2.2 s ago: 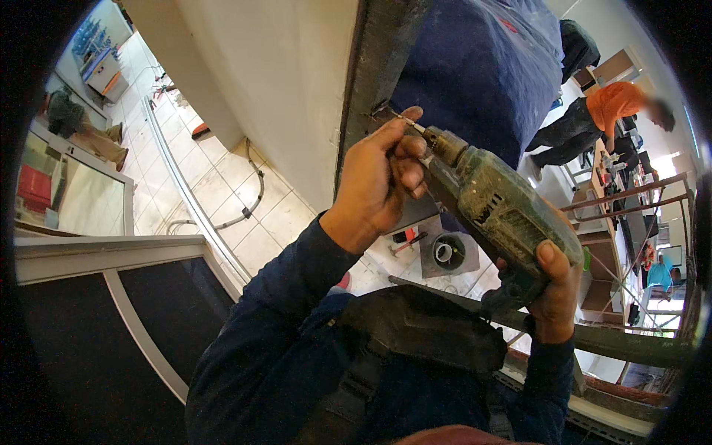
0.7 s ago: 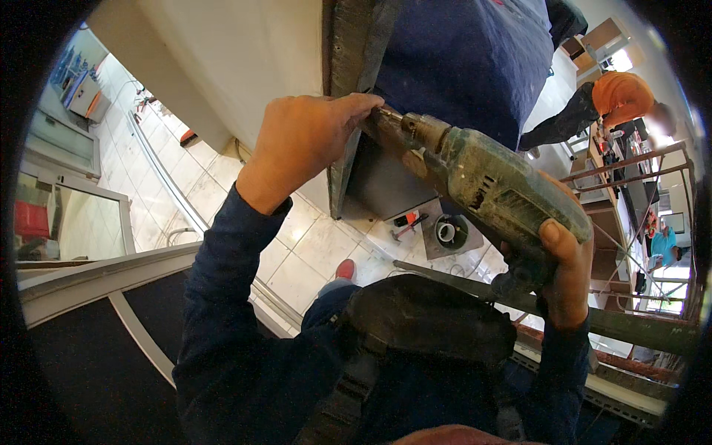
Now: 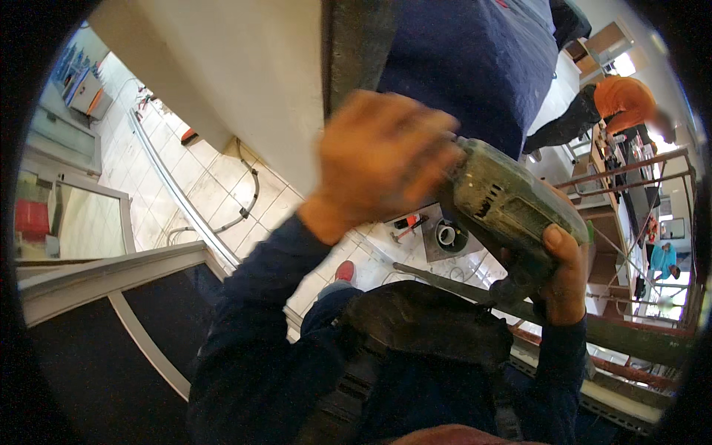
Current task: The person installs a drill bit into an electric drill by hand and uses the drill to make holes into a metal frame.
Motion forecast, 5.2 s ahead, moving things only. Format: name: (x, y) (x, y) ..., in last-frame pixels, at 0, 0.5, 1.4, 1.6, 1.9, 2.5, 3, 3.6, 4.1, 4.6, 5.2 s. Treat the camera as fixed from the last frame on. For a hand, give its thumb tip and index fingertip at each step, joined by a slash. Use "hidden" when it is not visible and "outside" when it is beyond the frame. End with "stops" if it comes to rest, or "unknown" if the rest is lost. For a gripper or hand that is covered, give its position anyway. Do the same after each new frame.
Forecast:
left hand: (450, 149)/(450, 117) (509, 175)/(496, 157) (502, 176)/(502, 156) (499, 179)/(502, 155) (496, 171)/(503, 150) (496, 166)/(502, 149) (492, 165)/(497, 151) unknown

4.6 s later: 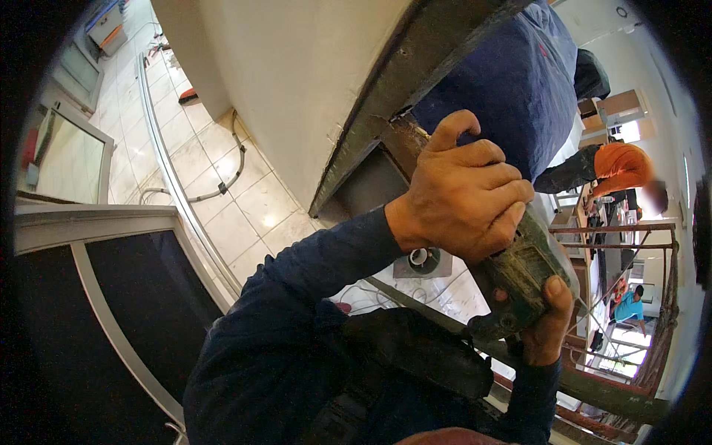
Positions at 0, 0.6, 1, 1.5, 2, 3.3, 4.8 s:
green electric drill: (523, 251) (525, 246) (524, 248) (513, 251) (518, 252) (513, 256) (563, 260)
left hand: (518, 204)/(519, 195) (520, 200)/(521, 191) (518, 199)/(523, 187) (421, 223)/(442, 204) (396, 139)/(400, 127) (470, 201)/(475, 159) (573, 226)/(553, 213)
right hand: (556, 278)/(535, 239) (560, 271)/(530, 237) (561, 269)/(528, 234) (554, 299)/(540, 236) (553, 308)/(551, 249) (542, 310)/(543, 254) (573, 296)/(579, 236)

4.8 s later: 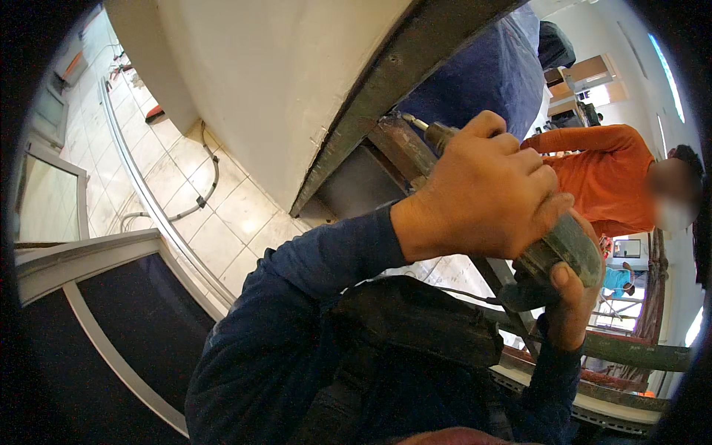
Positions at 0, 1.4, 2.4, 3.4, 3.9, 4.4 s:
green electric drill: (547, 236) (568, 230) (582, 201) (570, 115) (573, 95) (576, 116)
left hand: (554, 205)/(534, 195) (565, 197)/(550, 189) (574, 145)/(561, 142) (550, 192)/(546, 183) (492, 99)/(535, 102) (503, 116)/(549, 117)
right hand: (561, 267)/(560, 210) (577, 267)/(578, 204) (605, 215)/(593, 171) (620, 79)/(589, 88) (652, 123)/(594, 102) (663, 178)/(590, 123)

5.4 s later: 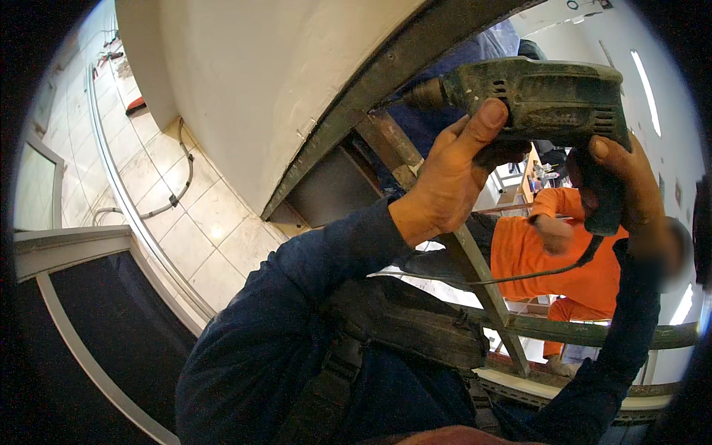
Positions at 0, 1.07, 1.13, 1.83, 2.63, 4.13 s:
green electric drill: (540, 100) (525, 167) (522, 166) (499, 221) (489, 241) (476, 257)
small dark screw: (382, 109) (382, 109) (382, 109) (392, 119) (405, 130) hidden
left hand: (487, 102)/(521, 106) (480, 149)/(504, 157) (476, 151)/(500, 158) (480, 204)/(472, 210) (402, 148)/(395, 137) (393, 132)/(387, 140)
right hand: (592, 136)/(575, 138) (561, 216)/(543, 199) (554, 218)/(536, 200) (521, 264)/(500, 230) (525, 283)/(494, 247) (487, 311)/(491, 257)

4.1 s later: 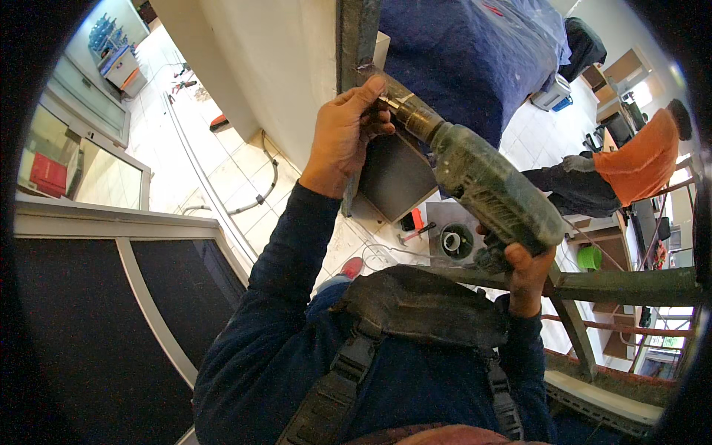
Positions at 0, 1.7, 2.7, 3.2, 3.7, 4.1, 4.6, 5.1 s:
green electric drill: (495, 189) (480, 147) (492, 122) (500, 146) (489, 152) stops
left hand: (372, 78)/(380, 90) (367, 76)/(391, 76) (367, 90)/(396, 94) (508, 110)/(488, 95) (495, 109)/(483, 107) (487, 109)/(488, 108) (492, 104)/(485, 106) (488, 104)/(481, 106)
right hand: (510, 246)/(521, 196) (516, 165)/(490, 157) (535, 111)/(511, 129) (538, 138)/(506, 145) (521, 140)/(492, 142) (515, 144)/(492, 145) stops

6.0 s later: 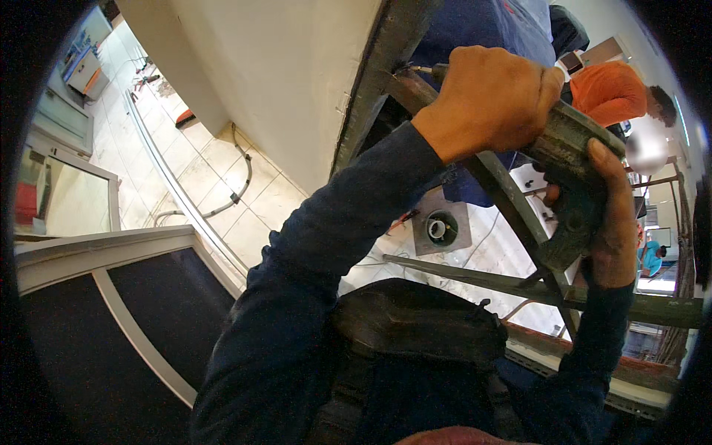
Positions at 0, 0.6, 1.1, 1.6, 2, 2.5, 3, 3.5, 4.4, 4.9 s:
green electric drill: (558, 133) (583, 92) (578, 73) (572, 47) (581, 57) (587, 115) (579, 156) (588, 192) (558, 220) (551, 212)
left hand: (547, 94)/(541, 86) (546, 40)/(532, 52) (532, 25)/(524, 35) (517, 7)/(512, 17) (528, 7)/(523, 20) (561, 62)/(549, 65) (443, 69)/(454, 46) (447, 108)/(448, 95) (407, 201)/(418, 198) (397, 205)/(404, 196)
right hand: (594, 140)/(563, 135) (627, 90)/(590, 91) (630, 85)/(602, 89) (612, 57)/(602, 88) (624, 66)/(609, 89) (625, 148)/(593, 139) (616, 210)/(585, 182) (610, 248)/(588, 217) (571, 270)/(563, 242) (570, 265)/(562, 238)

